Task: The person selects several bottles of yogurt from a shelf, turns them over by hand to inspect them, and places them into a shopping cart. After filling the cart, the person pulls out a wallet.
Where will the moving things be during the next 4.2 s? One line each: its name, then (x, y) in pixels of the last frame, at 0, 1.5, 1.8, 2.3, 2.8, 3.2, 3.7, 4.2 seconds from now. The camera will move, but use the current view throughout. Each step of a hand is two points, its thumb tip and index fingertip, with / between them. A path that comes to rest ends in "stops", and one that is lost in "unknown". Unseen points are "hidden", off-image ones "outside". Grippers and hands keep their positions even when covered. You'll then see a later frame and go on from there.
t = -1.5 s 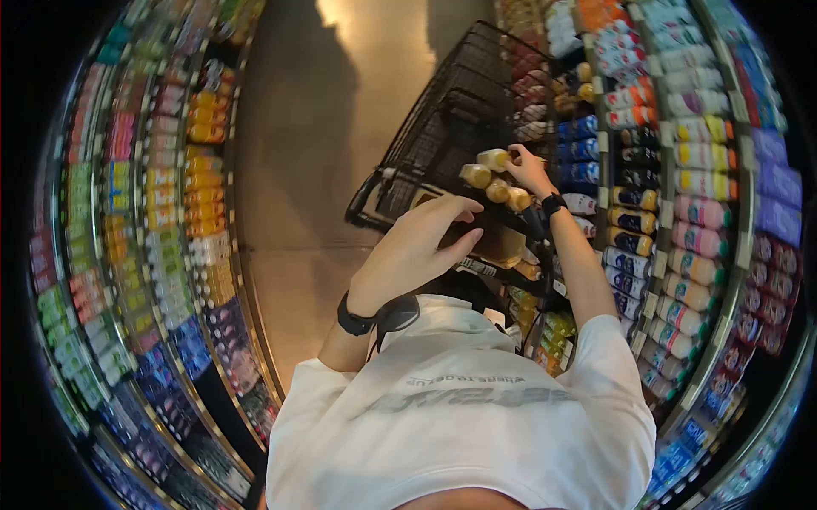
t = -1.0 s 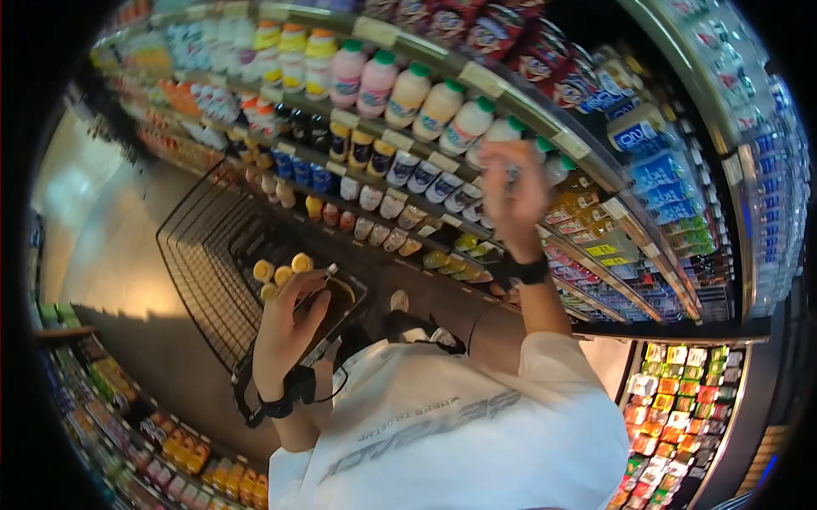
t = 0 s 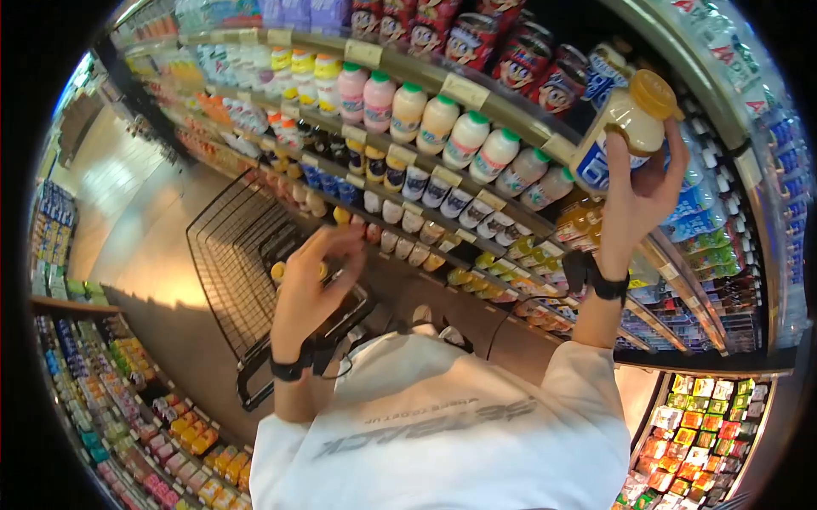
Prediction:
yellow-capped yogurt bottle: (622, 133) (388, 280) (396, 231) (407, 248) (405, 239) (375, 261) (258, 267) (294, 257)
left hand: (357, 265)/(358, 231) (406, 369)/(434, 269) (437, 298)/(408, 207) (444, 313)/(423, 226) (433, 303)/(396, 207) (390, 301)/(357, 252) (292, 348)/(264, 325) (253, 376)/(237, 362)
right hand: (607, 135)/(667, 115) (413, 309)/(386, 172) (381, 269)/(410, 149) (398, 301)/(396, 178) (389, 301)/(404, 163) (392, 269)/(396, 179) (261, 249)/(270, 236) (301, 260)/(295, 256)

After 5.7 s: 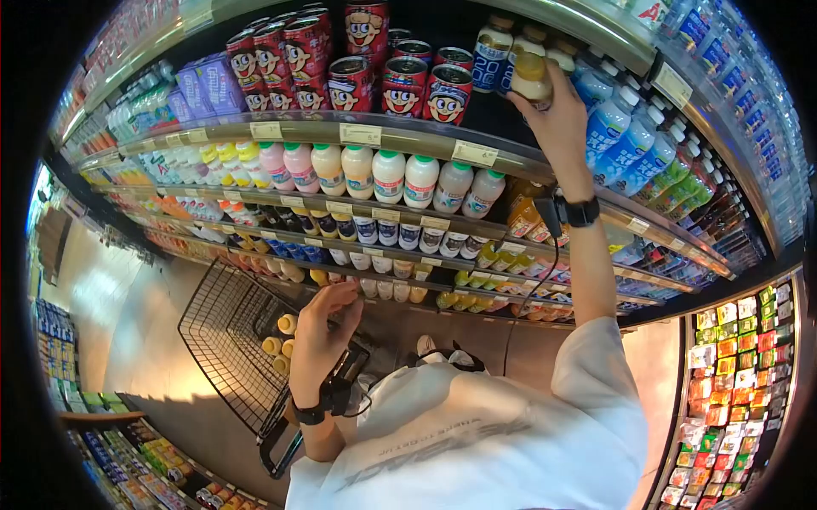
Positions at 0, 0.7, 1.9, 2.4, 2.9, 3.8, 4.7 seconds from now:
yellow-capped yogurt bottle: (531, 79) (382, 259) (366, 272) (351, 280) (366, 282) (328, 294) (245, 335)
left hand: (357, 309)/(355, 286) (409, 323)/(351, 254) (409, 342)/(372, 271) (398, 348)/(378, 284) (411, 348)/(386, 273) (365, 329)/(320, 284) (263, 434)/(240, 427)
right hand: (514, 94)/(539, 64) (426, 254)/(383, 175) (348, 309)/(364, 207) (337, 335)/(341, 220) (361, 334)/(333, 235) (331, 301)/(318, 213) (245, 327)/(241, 314)

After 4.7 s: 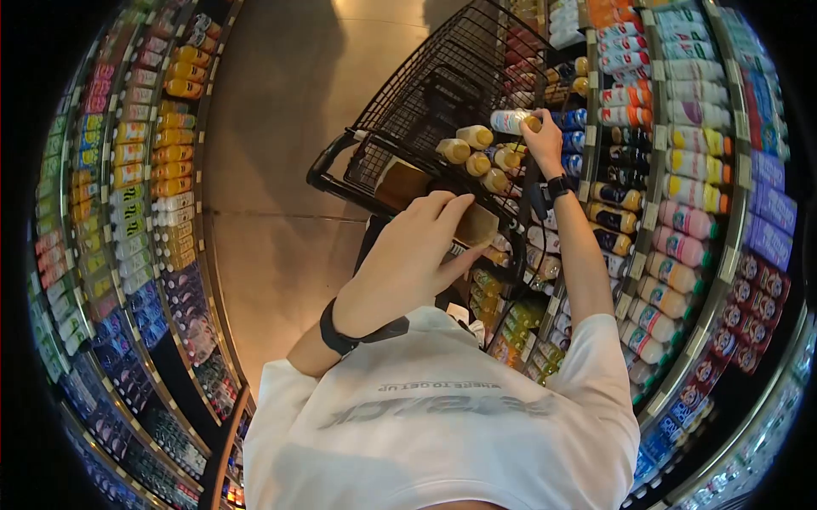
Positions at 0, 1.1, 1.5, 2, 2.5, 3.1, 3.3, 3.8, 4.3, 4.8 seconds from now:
yellow-capped yogurt bottle: (514, 122) (505, 139) stops
yellow-capped yogurt bottle: (688, 422) (688, 422) (687, 415) (677, 451) (643, 435) (646, 404) (632, 427) (635, 437) (631, 446) (639, 429)
left hand: (474, 253)/(471, 197) (599, 334)/(611, 316) (611, 362)/(627, 345) (624, 359)/(637, 352) (613, 450)/(663, 417) (622, 422)/(665, 392) (619, 445)/(631, 409) (603, 459)/(636, 424) (602, 467)/(626, 431) (602, 447)/(639, 410)
right hand: (521, 121)/(534, 115) (669, 438)/(673, 443) (701, 419)/(702, 424) (676, 456)/(680, 464) (649, 459)/(673, 453) (645, 425)/(676, 413) (643, 452)/(677, 418) (640, 454)/(669, 423) (626, 470)/(672, 431) (629, 433)/(668, 416)

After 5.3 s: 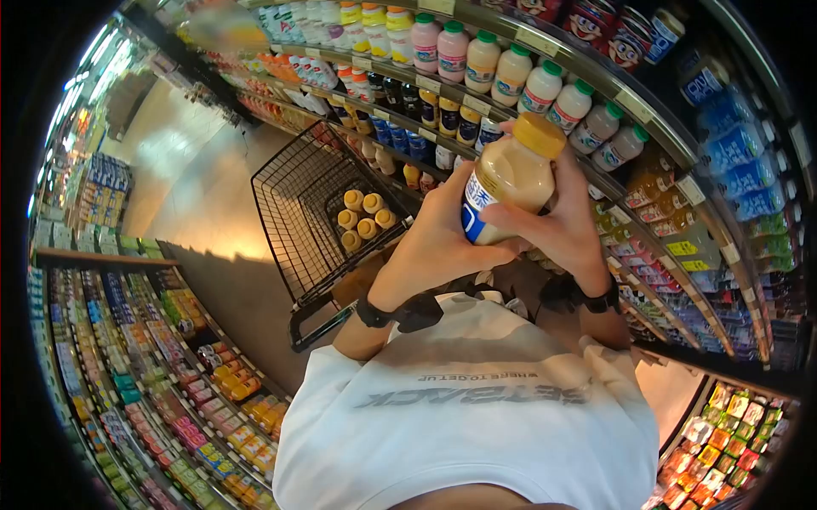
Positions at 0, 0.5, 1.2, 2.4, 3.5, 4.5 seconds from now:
yellow-capped yogurt bottle: (512, 180) (370, 183) (314, 252) (332, 237) stops
yellow-capped yogurt bottle: (664, 34) (664, 34) (664, 34) (664, 34) (700, 91) (535, 140)
left hand: (520, 253)/(504, 172) (373, 229)/(321, 194) (317, 300)/(310, 296) (411, 223)/(413, 203) (466, 164)/(470, 146) (550, 196)/(521, 136)
right hand: (481, 208)/(510, 130) (368, 151)/(383, 153) (315, 245)/(308, 238) (579, 83)/(574, 78) (692, 92)/(729, 84) (555, 156)/(574, 104)

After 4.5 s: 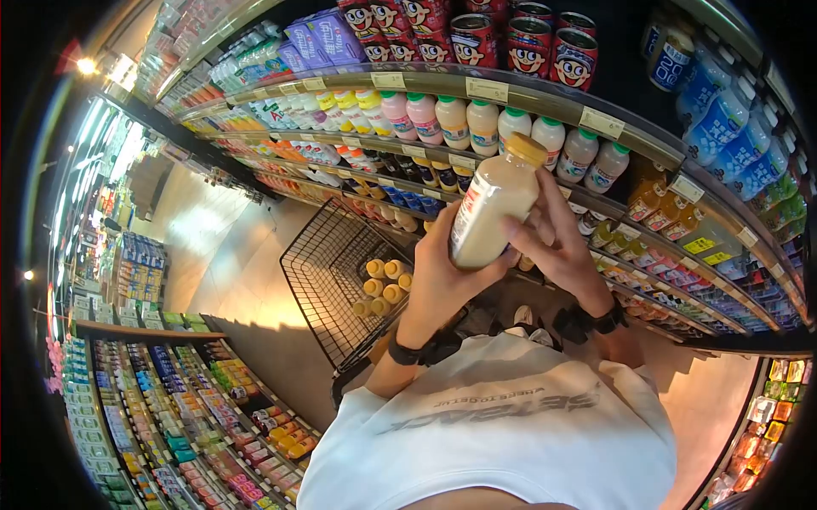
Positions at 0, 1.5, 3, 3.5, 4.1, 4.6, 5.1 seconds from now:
yellow-capped yogurt bottle: (495, 204) (500, 234) (492, 210) (492, 216) (478, 202) (475, 200) (427, 222)
left hand: (512, 261)/(478, 207) (494, 314)/(503, 242) (444, 233)/(483, 228) (467, 269)/(489, 242) (455, 220)/(486, 213) (436, 200)/(486, 211) (394, 266)/(374, 215)
right hand: (503, 227)/(519, 160) (483, 278)/(452, 195) (500, 206)/(470, 178) (527, 166)/(471, 155) (498, 154)/(474, 149) (487, 152)/(459, 180) (409, 186)/(417, 186)

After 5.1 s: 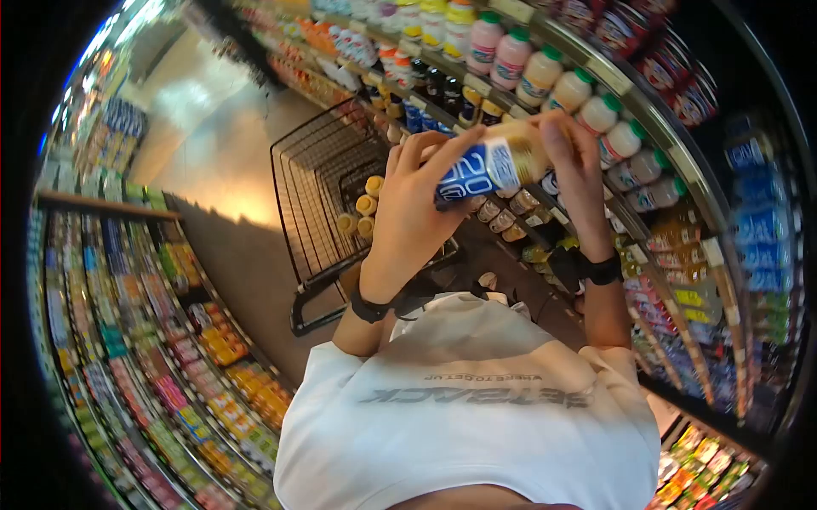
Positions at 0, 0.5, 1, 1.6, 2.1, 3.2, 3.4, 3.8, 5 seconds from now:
yellow-capped yogurt bottle: (495, 163) (318, 189) (287, 213) (274, 214) (339, 197) (378, 173) (387, 168) (390, 166) (312, 244)
left hand: (464, 198)/(478, 133) (351, 256)/(332, 227) (269, 272)/(254, 259) (305, 229)/(260, 204) (361, 220)/(311, 187) (400, 225)/(366, 147) (415, 222)/(389, 155) (420, 217)/(385, 148) (326, 283)/(301, 257)
right hand: (538, 123)/(532, 126) (320, 165)/(332, 155) (289, 200)/(285, 186) (266, 198)/(259, 153) (345, 201)/(344, 144) (377, 194)/(398, 118) (377, 212)/(401, 122) (378, 217)/(401, 127) (314, 242)/(311, 230)

